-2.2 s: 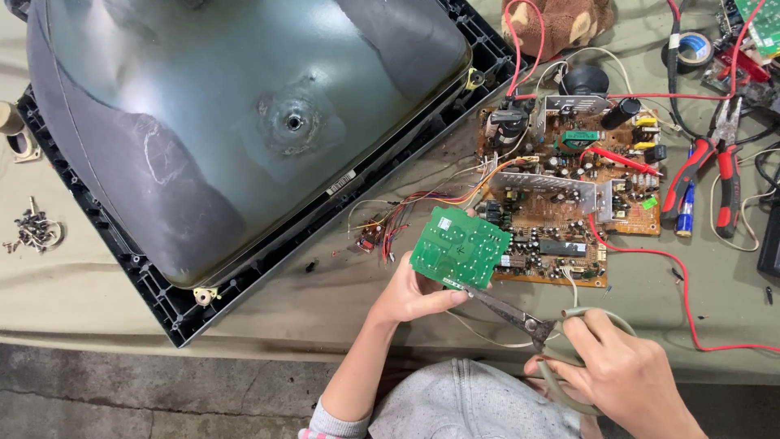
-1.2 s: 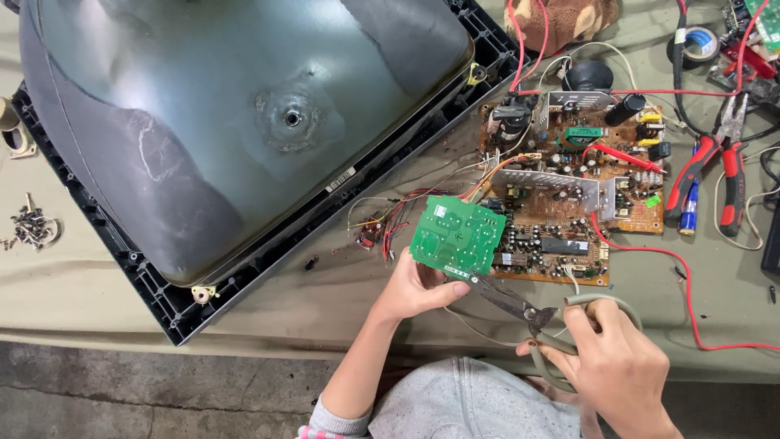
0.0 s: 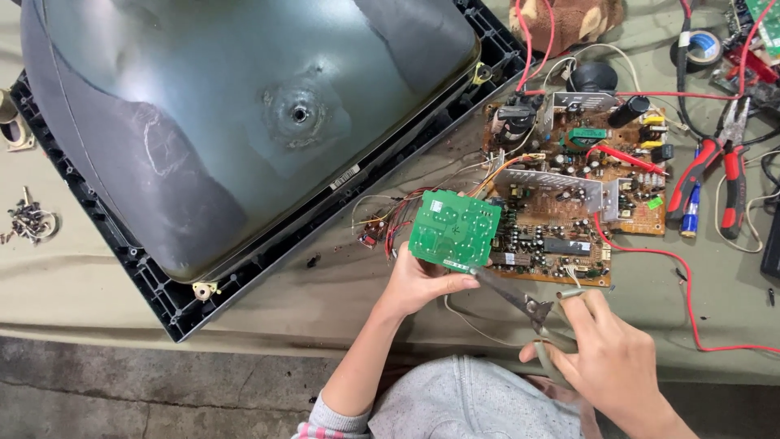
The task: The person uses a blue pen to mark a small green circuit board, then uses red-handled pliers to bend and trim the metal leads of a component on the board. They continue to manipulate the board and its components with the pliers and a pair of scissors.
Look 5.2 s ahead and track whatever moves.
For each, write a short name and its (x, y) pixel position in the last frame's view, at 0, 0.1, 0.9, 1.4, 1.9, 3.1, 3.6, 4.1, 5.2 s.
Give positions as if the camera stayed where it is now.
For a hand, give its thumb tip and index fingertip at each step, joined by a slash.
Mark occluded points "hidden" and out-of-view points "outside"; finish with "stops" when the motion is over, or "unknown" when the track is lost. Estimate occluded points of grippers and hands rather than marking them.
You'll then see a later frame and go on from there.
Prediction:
small green circuit board: (455, 232) (456, 234) (449, 240) (448, 240) (450, 239) (417, 237) (415, 247) (416, 252) (423, 251)
large gray-handled scissors: (535, 310) (537, 313) (521, 318) (521, 318) (523, 315) (502, 317) (504, 317) (507, 317) (517, 313)
left hand: (472, 288)/(469, 248) (474, 291)/(469, 257) (466, 291)/(458, 261) (466, 293)/(459, 258) (463, 290)/(461, 246) (465, 272)/(461, 234) (461, 276)/(405, 229) (467, 275)/(406, 238) (474, 274)/(425, 224)
right hand: (544, 341)/(567, 307) (514, 358)/(563, 308) (516, 346)/(553, 317) (527, 340)/(551, 313) (511, 350)/(552, 312) (474, 351)/(516, 329) (479, 350)/(516, 329) (482, 347)/(525, 328) (498, 340)/(540, 331)

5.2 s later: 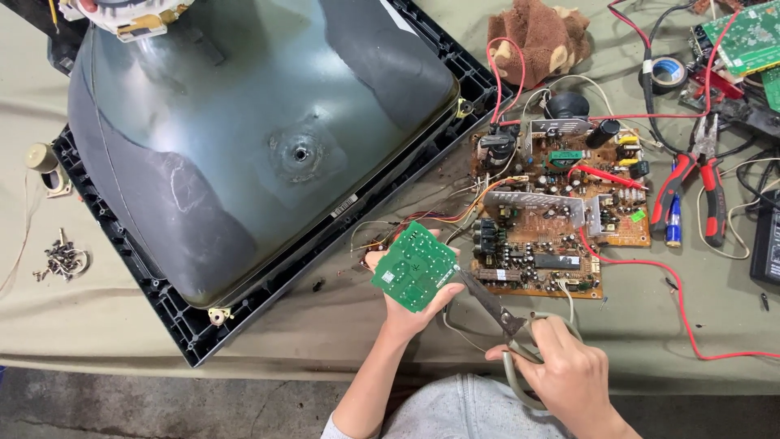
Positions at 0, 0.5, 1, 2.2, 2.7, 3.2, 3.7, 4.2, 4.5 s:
large gray-handled scissors: (509, 324) (532, 326) (513, 330) (504, 329) (506, 327) (503, 323) (493, 326) stops
left hand: (463, 286)/(416, 242) (458, 289)/(406, 243) (446, 297)/(417, 233) (454, 300)/(422, 235) (452, 298)/(420, 237) (452, 299)/(428, 237) (444, 300)/(428, 242) stops
right hand: (494, 350)/(532, 340) (530, 353)/(540, 344) (490, 370)/(530, 337) (486, 360)/(528, 337) (497, 349)/(533, 332) (485, 344)/(527, 316) (473, 354)/(517, 329) (470, 355)/(510, 331) (472, 354)/(511, 334)

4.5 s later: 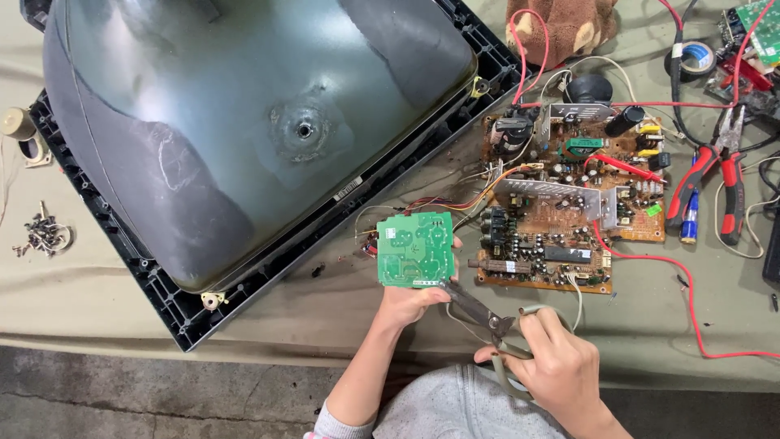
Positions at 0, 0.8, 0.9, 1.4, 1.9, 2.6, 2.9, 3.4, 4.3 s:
small green circuit board: (416, 250) (417, 249) (417, 249) (420, 249) (423, 250) (423, 251) (427, 253) (410, 260) (406, 266)
left hand: (450, 299)/(438, 237) (449, 304)/(439, 235) (449, 303)/(437, 235) (450, 303)/(441, 237) (450, 309)/(444, 240) (454, 307)/(443, 237) (455, 306)/(452, 250) (467, 299)/(447, 232) (465, 301)/(421, 235)
right hand: (477, 348)/(520, 329) (473, 349)/(524, 313) (474, 349)/(524, 316) (484, 343)/(526, 324) (475, 351)/(524, 314) (485, 344)/(529, 326) (492, 345)/(533, 329) (487, 353)/(537, 321) (482, 355)/(528, 335)

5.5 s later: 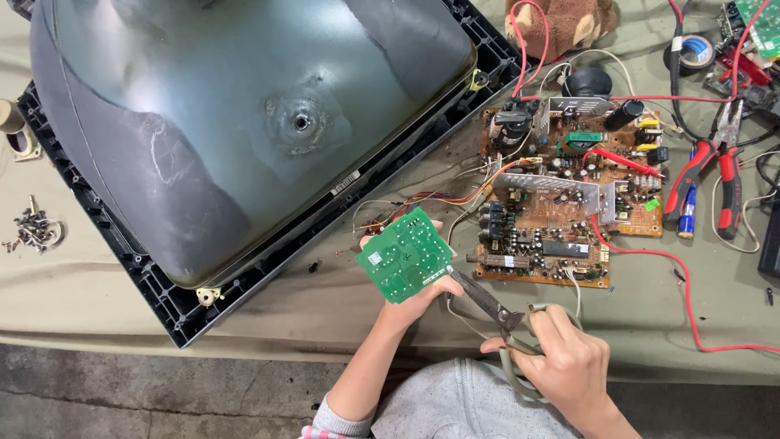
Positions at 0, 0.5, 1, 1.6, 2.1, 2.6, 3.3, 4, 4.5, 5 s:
small green circuit board: (406, 255) (414, 250) (430, 251) (422, 248) (430, 254) stops
large gray-handled scissors: (507, 320) (515, 316) (532, 316) (528, 326) (519, 324) stops
left hand: (466, 291)/(434, 229) (467, 289)/(439, 230) (475, 300)/(460, 242) (464, 300)/(448, 230) (468, 308)/(460, 239) (470, 311)/(462, 245) (470, 311)/(466, 246) (457, 301)/(458, 267) (460, 305)/(455, 276) (470, 311)/(452, 237)
right hand: (488, 337)/(533, 333) (503, 336)/(539, 332) (508, 331)/(557, 334) (508, 361)/(539, 329) (501, 346)/(543, 327) (504, 346)/(548, 329) (500, 350)/(551, 336) (495, 369)/(539, 323) (492, 361)/(543, 324) (492, 350)/(548, 322)

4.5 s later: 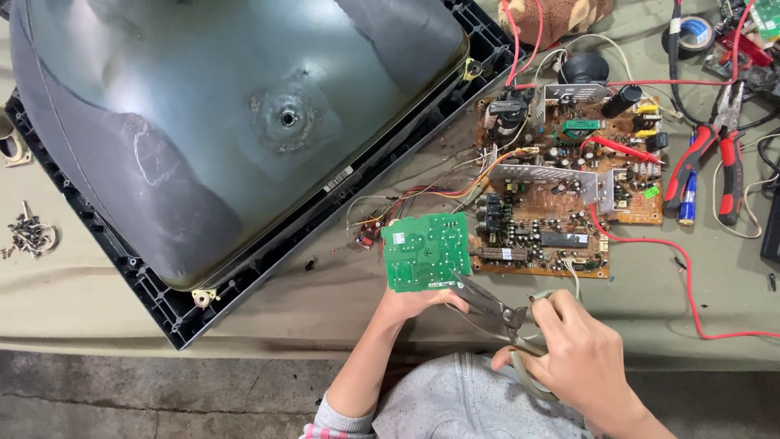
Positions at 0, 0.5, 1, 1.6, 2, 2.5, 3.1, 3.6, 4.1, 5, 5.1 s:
small green circuit board: (427, 252) (422, 253) (422, 251) (418, 251) (418, 250) (402, 229) (396, 217) (401, 217) (411, 237) (416, 247) (417, 246)
large gray-handled scissors: (512, 317) (510, 316) (511, 313) (508, 315) (507, 313) (526, 336) (522, 332) (509, 333) (502, 332) (504, 314) (503, 314)
left hand: (454, 300)/(449, 270) (463, 306)/(443, 231) (461, 304)/(444, 227) (462, 304)/(445, 231) (464, 303)/(449, 233) (399, 243)/(423, 213) (354, 237)/(412, 204) (358, 235)/(421, 204) (448, 280)/(425, 214) (464, 291)/(406, 205) (461, 286)/(410, 203)
right hand: (487, 355)/(538, 317) (486, 344)/(543, 314) (487, 349)/(541, 312) (485, 341)/(542, 314) (486, 339)/(539, 320) (498, 368)/(515, 353) (489, 356)/(499, 349) (485, 359)/(499, 352) (484, 364)/(512, 341) (470, 338)/(524, 329) (470, 339)/(524, 329)

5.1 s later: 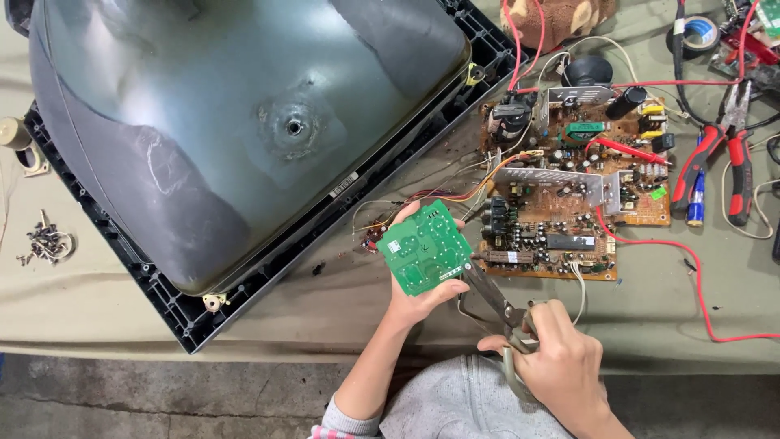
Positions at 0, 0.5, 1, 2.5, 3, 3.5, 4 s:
left hand: (469, 288)/(418, 205) (476, 294)/(424, 209) (479, 290)/(422, 213) (476, 292)/(411, 221) (474, 283)/(403, 223) (480, 283)/(446, 237) (477, 288)/(417, 216)
right hand: (479, 341)/(533, 331) (484, 341)/(541, 340) (499, 336)/(547, 315) (495, 348)/(547, 313) (486, 339)/(539, 311) (498, 331)/(545, 316) (509, 332)/(559, 318)

